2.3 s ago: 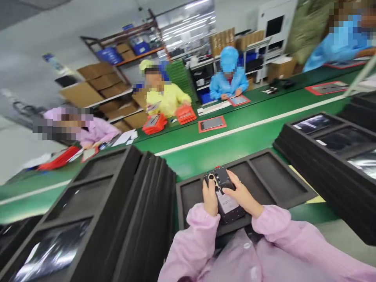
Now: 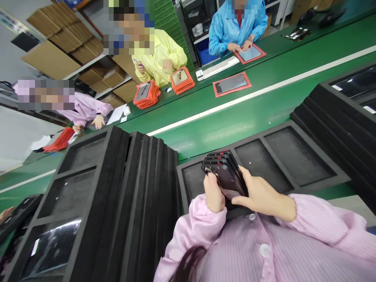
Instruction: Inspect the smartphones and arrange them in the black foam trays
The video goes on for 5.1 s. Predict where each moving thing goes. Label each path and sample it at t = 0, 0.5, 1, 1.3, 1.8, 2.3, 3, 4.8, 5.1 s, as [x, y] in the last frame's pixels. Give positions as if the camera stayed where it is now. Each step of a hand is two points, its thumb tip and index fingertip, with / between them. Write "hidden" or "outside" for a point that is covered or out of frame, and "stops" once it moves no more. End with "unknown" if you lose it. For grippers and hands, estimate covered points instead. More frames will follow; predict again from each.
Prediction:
stack of four dark smartphones: [226, 175] [230, 180] [228, 181] [229, 179] [231, 179] [229, 187] [234, 199] [231, 191] [234, 196]
right hand: [230, 195]/[230, 167] [232, 188]/[230, 166] [232, 194]/[228, 167] [234, 179]/[226, 167] [240, 186]/[223, 194] [230, 200]/[228, 177] [242, 221]/[235, 194] [239, 221]/[228, 178] [242, 218]/[236, 189]

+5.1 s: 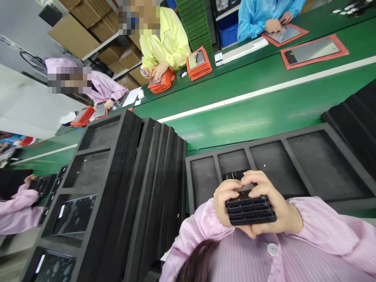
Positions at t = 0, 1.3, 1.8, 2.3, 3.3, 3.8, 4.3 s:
left hand: [249, 241]/[238, 196] [248, 222]/[237, 194] unknown
right hand: [255, 232]/[251, 198] [251, 229]/[249, 195] [252, 226]/[249, 193] [254, 232]/[252, 198] [257, 238]/[255, 204] [259, 241]/[255, 203] [256, 230]/[253, 195]

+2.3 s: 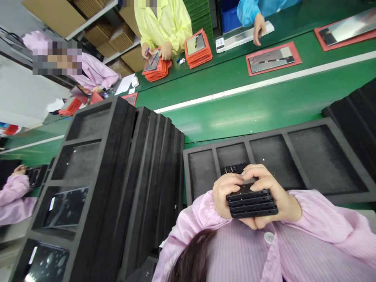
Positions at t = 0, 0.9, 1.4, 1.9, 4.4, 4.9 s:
right hand: [254, 227]/[254, 193] [257, 232]/[256, 198] [259, 236]/[256, 198] [256, 225]/[254, 189] [253, 210]/[254, 191] [256, 211]/[251, 192]

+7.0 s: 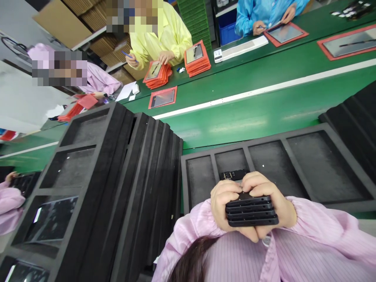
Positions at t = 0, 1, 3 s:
left hand: [245, 212]/[237, 198] [265, 261]/[239, 200] [265, 261]/[237, 204]
right hand: [254, 230]/[252, 199] [275, 217]/[254, 191] [268, 203]/[279, 201]

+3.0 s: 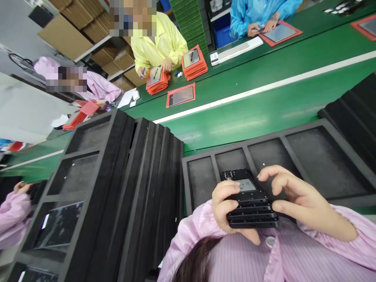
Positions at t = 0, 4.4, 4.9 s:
right hand: [267, 200]/[278, 198] [367, 180]/[360, 180] outside/[368, 178]

